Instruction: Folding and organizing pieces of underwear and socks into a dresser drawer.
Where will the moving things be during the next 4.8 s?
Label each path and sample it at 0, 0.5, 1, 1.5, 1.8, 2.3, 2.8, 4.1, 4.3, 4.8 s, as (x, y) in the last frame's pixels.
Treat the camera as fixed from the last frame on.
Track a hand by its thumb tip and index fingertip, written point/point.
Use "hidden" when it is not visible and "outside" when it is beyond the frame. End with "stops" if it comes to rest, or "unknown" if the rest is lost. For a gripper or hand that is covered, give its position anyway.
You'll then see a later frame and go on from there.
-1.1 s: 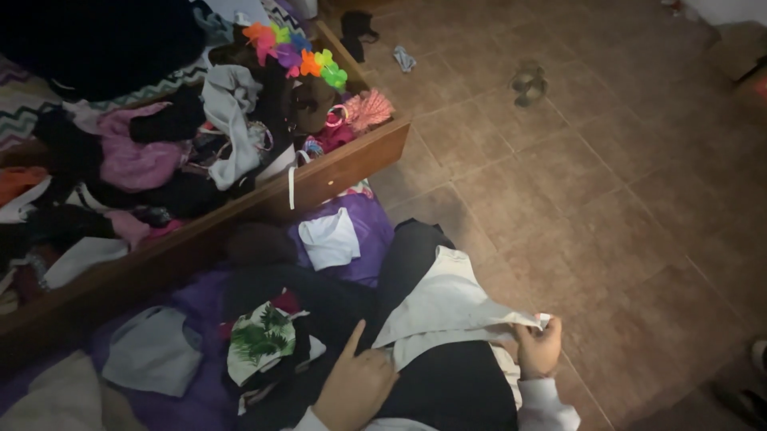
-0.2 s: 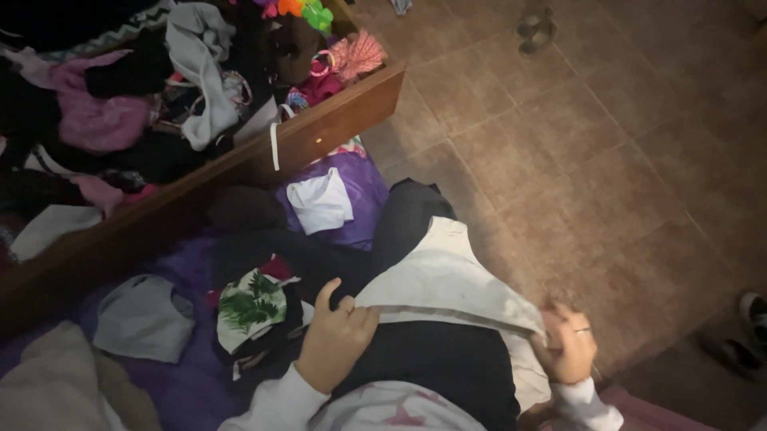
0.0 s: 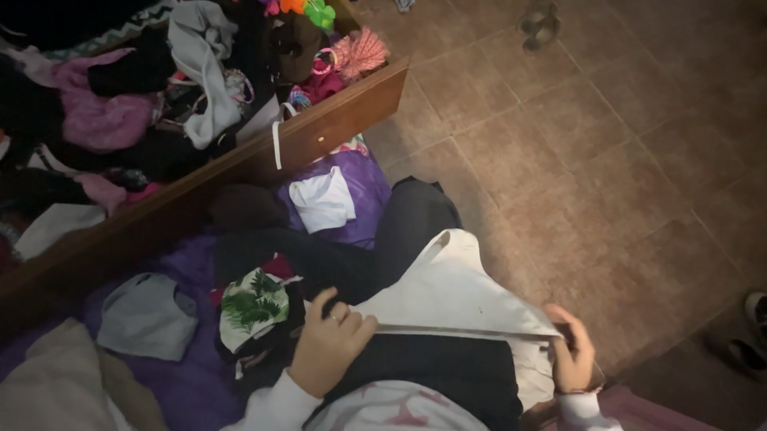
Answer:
white underwear: (455, 295) (444, 298) (464, 289) (466, 287) (448, 281) (450, 282) (468, 288) (475, 286) (466, 283) (453, 308)
left hand: (361, 330)/(367, 323) (352, 331)/(347, 294) (456, 316)/(466, 300) (461, 360)/(470, 340) (438, 245)/(430, 232) (438, 254)/(433, 237) (458, 322)/(451, 321) (461, 293)/(460, 285) (462, 244)/(442, 214) (429, 343)/(443, 331)
right hand: (555, 335)/(554, 308) (521, 341)/(508, 335) (532, 331)/(540, 305) (519, 321)/(533, 291) (428, 338)/(445, 287) (440, 327)/(445, 306) (552, 334)/(539, 314) (530, 333)/(528, 318) (436, 353)/(450, 303) (518, 316)/(515, 307)

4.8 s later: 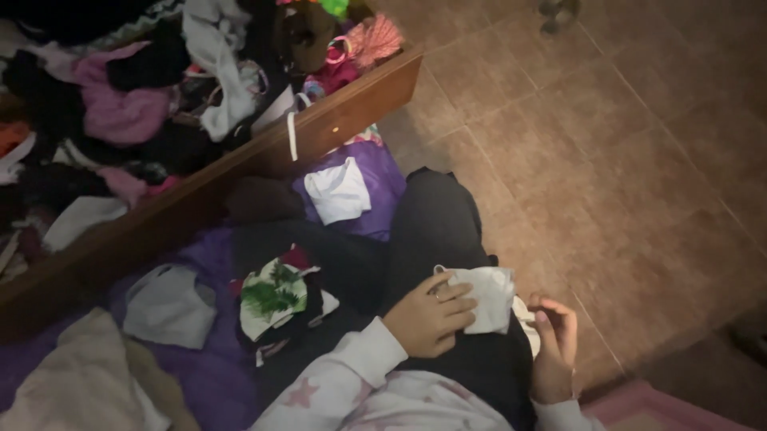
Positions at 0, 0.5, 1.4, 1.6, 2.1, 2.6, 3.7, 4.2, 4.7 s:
white underwear: (479, 299) (496, 300) (370, 265) (283, 280) (242, 291) (242, 290) (249, 288) (238, 270) (267, 319)
leaf-print and black underwear: (274, 299) (274, 299) (225, 296) (167, 312) (111, 341) (108, 343) (156, 344) (90, 389) (90, 389)
folded off-white underwear: hidden hidden (257, 319) (257, 319) (257, 319) (257, 319) (257, 319) (265, 304) (286, 346)
left hand: (453, 333)/(468, 322) (359, 347)/(358, 328) (197, 315)/(211, 291) (146, 333)/(156, 307) (71, 369)/(84, 346) (73, 368)/(87, 344) (202, 362)/(173, 335) (252, 350)/(259, 347) (251, 382)/(249, 374)
right hand: (545, 312)/(541, 303) (511, 299)/(528, 296) (381, 261)/(369, 239) (306, 265)/(298, 244) (259, 349)/(223, 323) (253, 313)/(228, 295) (289, 292)/(243, 293) (274, 274)/(239, 260) (315, 317)/(271, 321)

